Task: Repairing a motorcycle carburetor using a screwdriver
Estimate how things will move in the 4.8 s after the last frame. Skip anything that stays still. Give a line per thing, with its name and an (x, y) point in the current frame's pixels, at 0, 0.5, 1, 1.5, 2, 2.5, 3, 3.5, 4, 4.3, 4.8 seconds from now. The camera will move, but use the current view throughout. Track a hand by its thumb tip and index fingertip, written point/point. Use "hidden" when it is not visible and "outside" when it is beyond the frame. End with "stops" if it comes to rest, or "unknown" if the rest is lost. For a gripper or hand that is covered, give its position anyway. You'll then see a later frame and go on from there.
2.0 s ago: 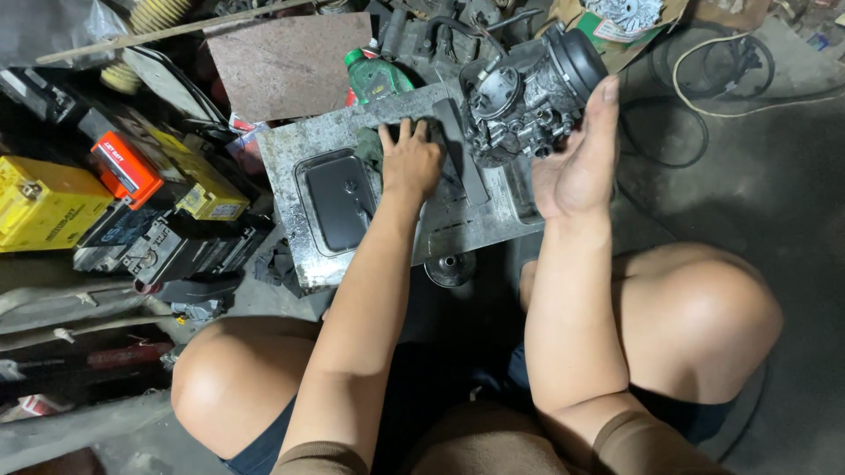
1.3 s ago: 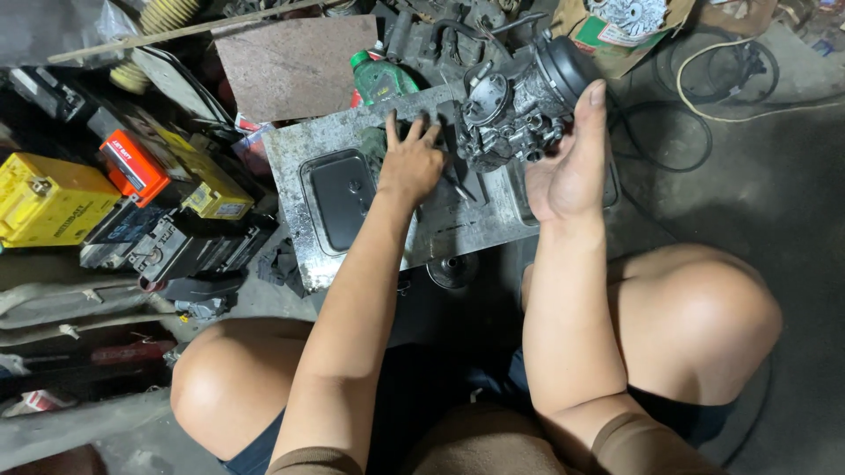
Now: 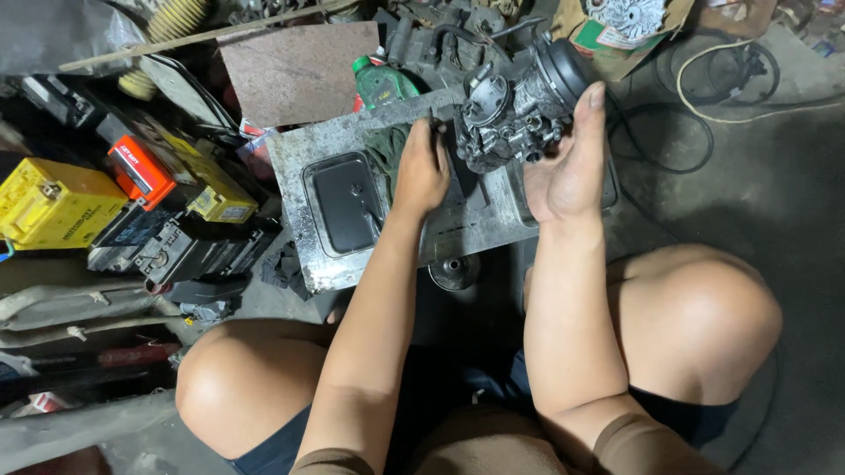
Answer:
metal carburetor with black cap: (523, 104) (531, 99) (531, 101) (530, 99) (524, 104) (510, 115) (453, 163) (429, 204) (418, 205) (418, 213) (417, 206)
red and black screwdriver: (440, 150) (440, 149) (449, 148) (427, 127) (406, 135) (407, 139) (353, 133) (349, 178) (330, 189) stops
dark green rag: (384, 152) (384, 152) (384, 152) (384, 152) (413, 141) (425, 131) (423, 140) stops
left hand: (438, 135)/(439, 134) (460, 159)/(434, 152) (459, 170)/(449, 150) (442, 149)/(387, 119) (398, 156)/(400, 155) (430, 134)/(410, 140) (342, 110)/(386, 146) (297, 118)/(355, 176) (259, 138)/(337, 183) (250, 144)/(339, 182) (245, 145)/(341, 182)
right hand: (600, 92)/(557, 57) (611, 89)/(563, 53) (612, 91)/(565, 57) (611, 85)/(558, 50) (603, 90)/(554, 55) (567, 97)/(545, 70) (451, 189)/(474, 112) (431, 235)/(438, 168) (422, 238)/(429, 173) (420, 245)/(425, 182) (418, 240)/(421, 171)

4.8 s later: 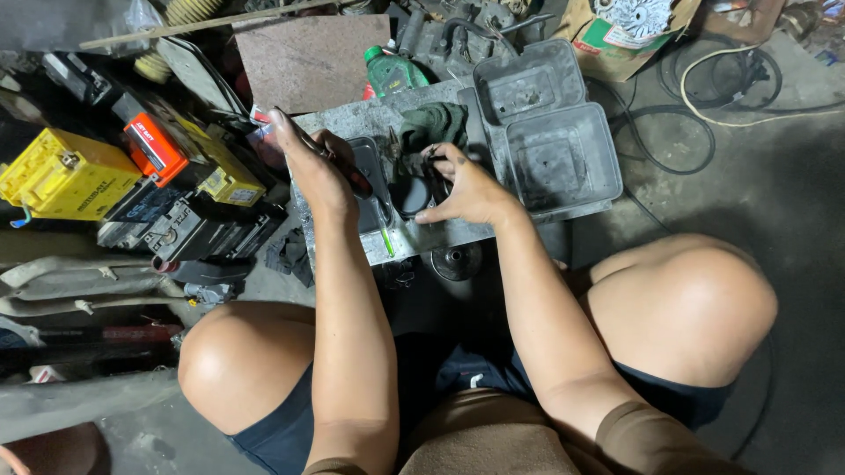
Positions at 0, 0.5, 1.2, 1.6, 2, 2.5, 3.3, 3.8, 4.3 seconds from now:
metal carburetor with black cap: (422, 191) (426, 194) (439, 191) (441, 191) (444, 191) (436, 196) (437, 198) (450, 193) (449, 196)
red and black screwdriver: (337, 160) (343, 160) (412, 166) (426, 175) (428, 178) (429, 178) (428, 181) (444, 171) (445, 172)
left hand: (265, 111)/(352, 156) (279, 118)/(363, 160) (463, 184)/(443, 173) (460, 230)/(438, 175) (448, 226)/(434, 178) (446, 217)/(433, 174) (446, 218)/(429, 177) stops
right hand: (422, 224)/(428, 158) (432, 225)/(433, 161) (444, 224)/(443, 155) (439, 223)/(442, 153) (446, 222)/(444, 155) (435, 175)/(426, 162) (433, 174)/(430, 176) (473, 151)/(468, 147) (476, 152)/(470, 151)

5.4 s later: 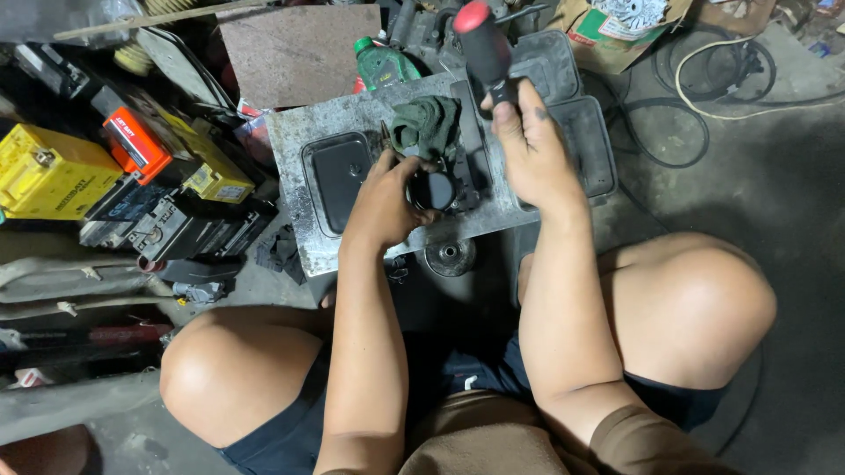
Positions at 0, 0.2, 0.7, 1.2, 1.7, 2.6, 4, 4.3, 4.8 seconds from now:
metal carburetor with black cap: (438, 189) (441, 188) (449, 184) (456, 182) stops
red and black screwdriver: (491, 69) (533, 69) (517, 96) (516, 132) (511, 132) (502, 140) (508, 134) (513, 135) (504, 145)
left hand: (430, 220)/(431, 171) (434, 220)/(430, 173) (456, 209)/(452, 159) (468, 207)/(445, 172) (477, 202)/(462, 159) (472, 199)/(461, 156) (474, 196)/(457, 147) (479, 196)/(471, 153) (474, 198)/(457, 161)
right hand: (499, 106)/(487, 105) (510, 112)/(496, 94) (492, 115)/(487, 126) (475, 120)/(480, 153) (473, 121)/(480, 156) (457, 132)/(471, 160) (511, 121)/(499, 127) (513, 123)/(499, 129) (520, 125)/(494, 137)

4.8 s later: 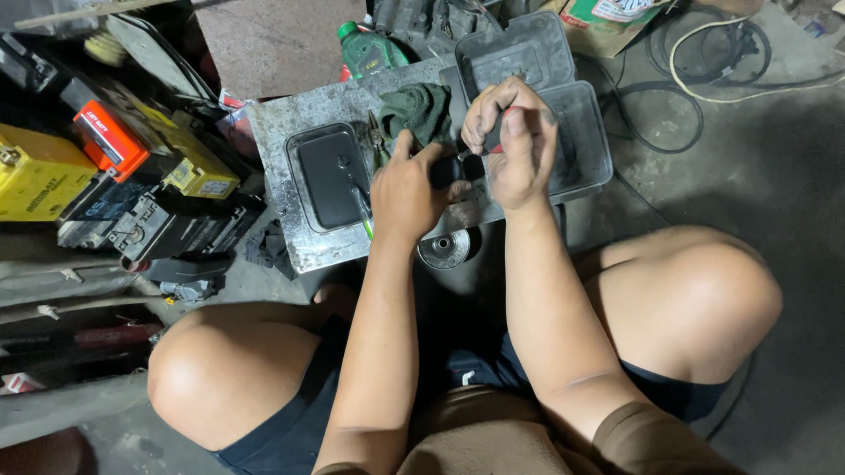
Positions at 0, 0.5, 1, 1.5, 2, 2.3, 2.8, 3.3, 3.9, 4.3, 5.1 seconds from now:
red and black screwdriver: (496, 135) (478, 138) (476, 130) (468, 126) (479, 137) (485, 136) (485, 136) (487, 133) (473, 123) stops
right hand: (514, 112)/(486, 126) (487, 116)/(472, 140) (484, 109)/(485, 106) (489, 102)/(482, 100) (519, 119)/(480, 112) (537, 95)/(484, 115) (550, 94)/(486, 117) (556, 92)/(488, 116) (519, 96)/(498, 89) (510, 108)/(497, 92) (535, 102)/(490, 96)

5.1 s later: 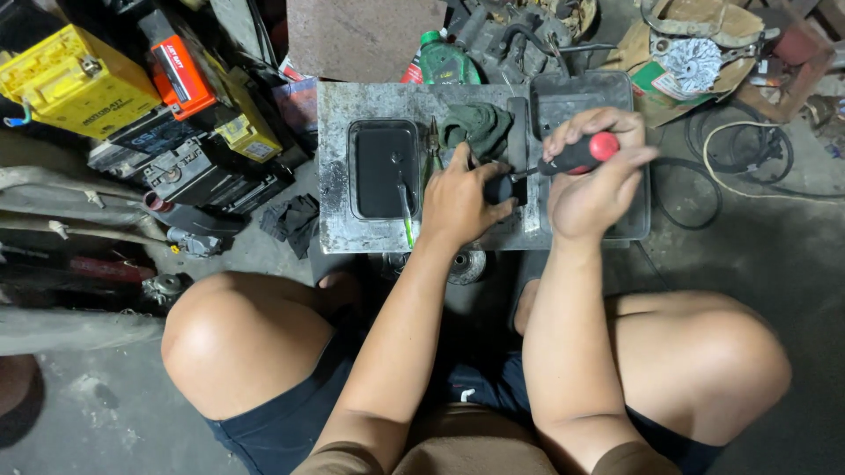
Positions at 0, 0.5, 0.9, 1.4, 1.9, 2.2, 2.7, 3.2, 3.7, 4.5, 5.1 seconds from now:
red and black screwdriver: (570, 158) (553, 152) (543, 152) (549, 153) (551, 156) (553, 154) (550, 152) (553, 156) (559, 158) (555, 158) (554, 152)
left hand: (511, 206)/(505, 171) (497, 214)/(487, 174) (489, 217)/(489, 175) (490, 216)/(488, 177) stops
right hand: (646, 149)/(593, 133) (603, 139)/(564, 129) (587, 142)/(560, 125) (606, 137)/(552, 127) (591, 143)/(568, 127) (605, 147)/(569, 117) (586, 143)/(570, 126) (615, 139)/(556, 135) (614, 148)/(574, 129) (589, 148)/(567, 127) (598, 140)/(557, 125)

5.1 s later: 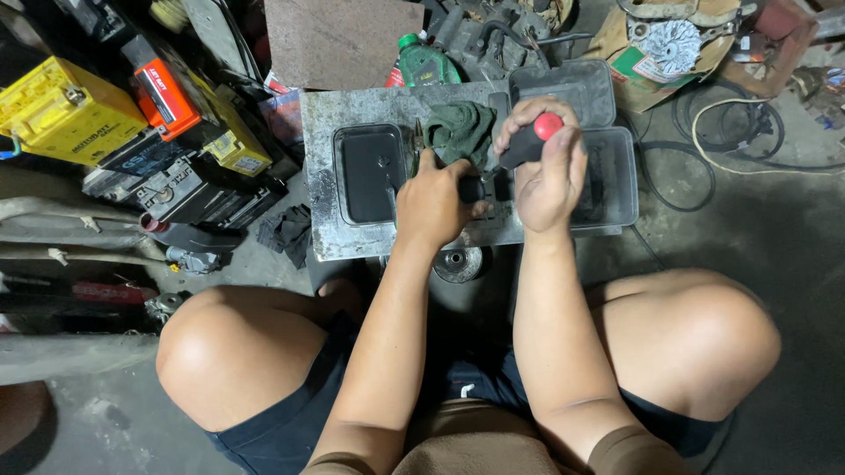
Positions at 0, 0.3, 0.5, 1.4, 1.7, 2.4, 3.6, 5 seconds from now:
right hand: (566, 129)/(527, 117) (572, 133)/(532, 127) (572, 139)/(540, 121) (576, 134)/(522, 118) (565, 133)/(522, 102) (565, 141)/(523, 111) (567, 135)/(525, 114) (523, 144)/(529, 107)

